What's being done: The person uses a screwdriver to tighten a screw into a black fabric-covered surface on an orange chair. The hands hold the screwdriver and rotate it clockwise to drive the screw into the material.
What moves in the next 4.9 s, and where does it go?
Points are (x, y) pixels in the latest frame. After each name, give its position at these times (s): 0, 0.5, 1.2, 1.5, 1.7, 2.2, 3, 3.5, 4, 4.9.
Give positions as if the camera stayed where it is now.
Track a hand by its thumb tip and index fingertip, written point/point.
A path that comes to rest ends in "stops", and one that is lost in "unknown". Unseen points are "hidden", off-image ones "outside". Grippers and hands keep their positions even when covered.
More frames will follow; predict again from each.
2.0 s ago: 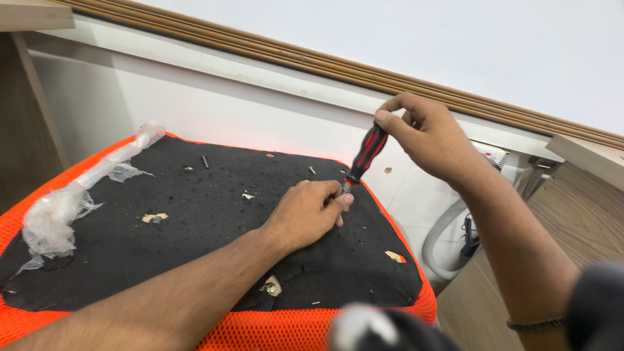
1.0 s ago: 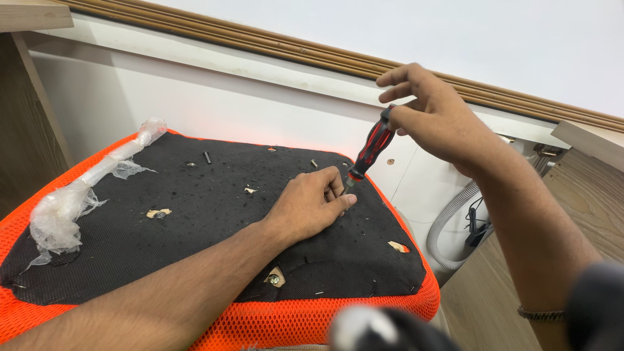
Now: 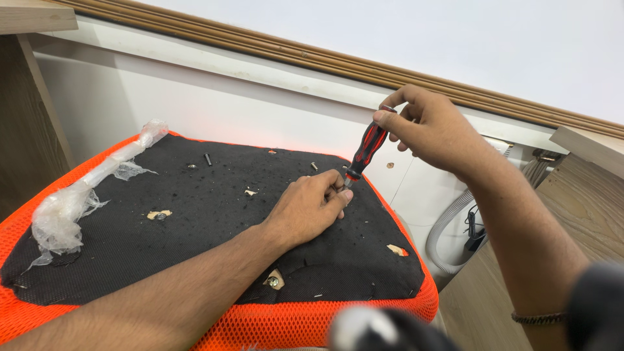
left hand: (348, 194)/(341, 201) (347, 190)/(344, 206) (354, 204)/(336, 208) (353, 194)/(340, 209) (350, 192)/(341, 210) (351, 193)/(343, 209) (348, 206)/(336, 212) (352, 191)/(342, 215) (351, 191)/(345, 210) (351, 198)/(339, 213)
right hand: (379, 118)/(386, 115) (384, 127)/(373, 110) (375, 107)/(384, 108) (381, 107)/(383, 106) (383, 100)/(380, 98) (397, 114)/(383, 112) (390, 123)/(374, 117) (369, 115)/(376, 114) (385, 107)/(375, 111) (377, 112)/(375, 118)

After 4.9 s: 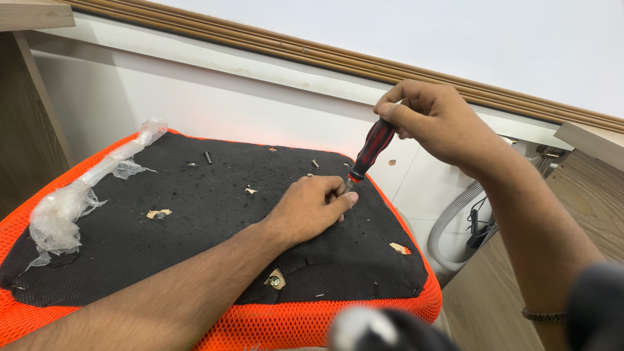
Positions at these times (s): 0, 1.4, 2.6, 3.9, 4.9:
right hand: (378, 111)/(377, 117) (401, 113)/(382, 101) (401, 109)/(382, 102) (395, 111)/(383, 104) (404, 106)/(382, 98)

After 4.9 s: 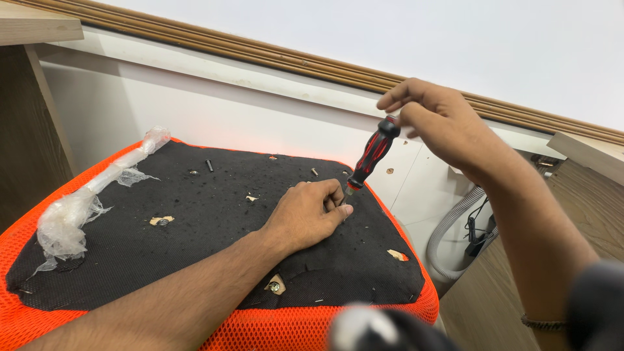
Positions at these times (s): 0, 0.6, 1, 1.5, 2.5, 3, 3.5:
right hand: (401, 115)/(380, 107) (391, 117)/(394, 125) (398, 116)/(384, 109) (396, 121)/(378, 96) (390, 129)/(372, 129) (384, 123)/(389, 134) (393, 111)/(385, 115)

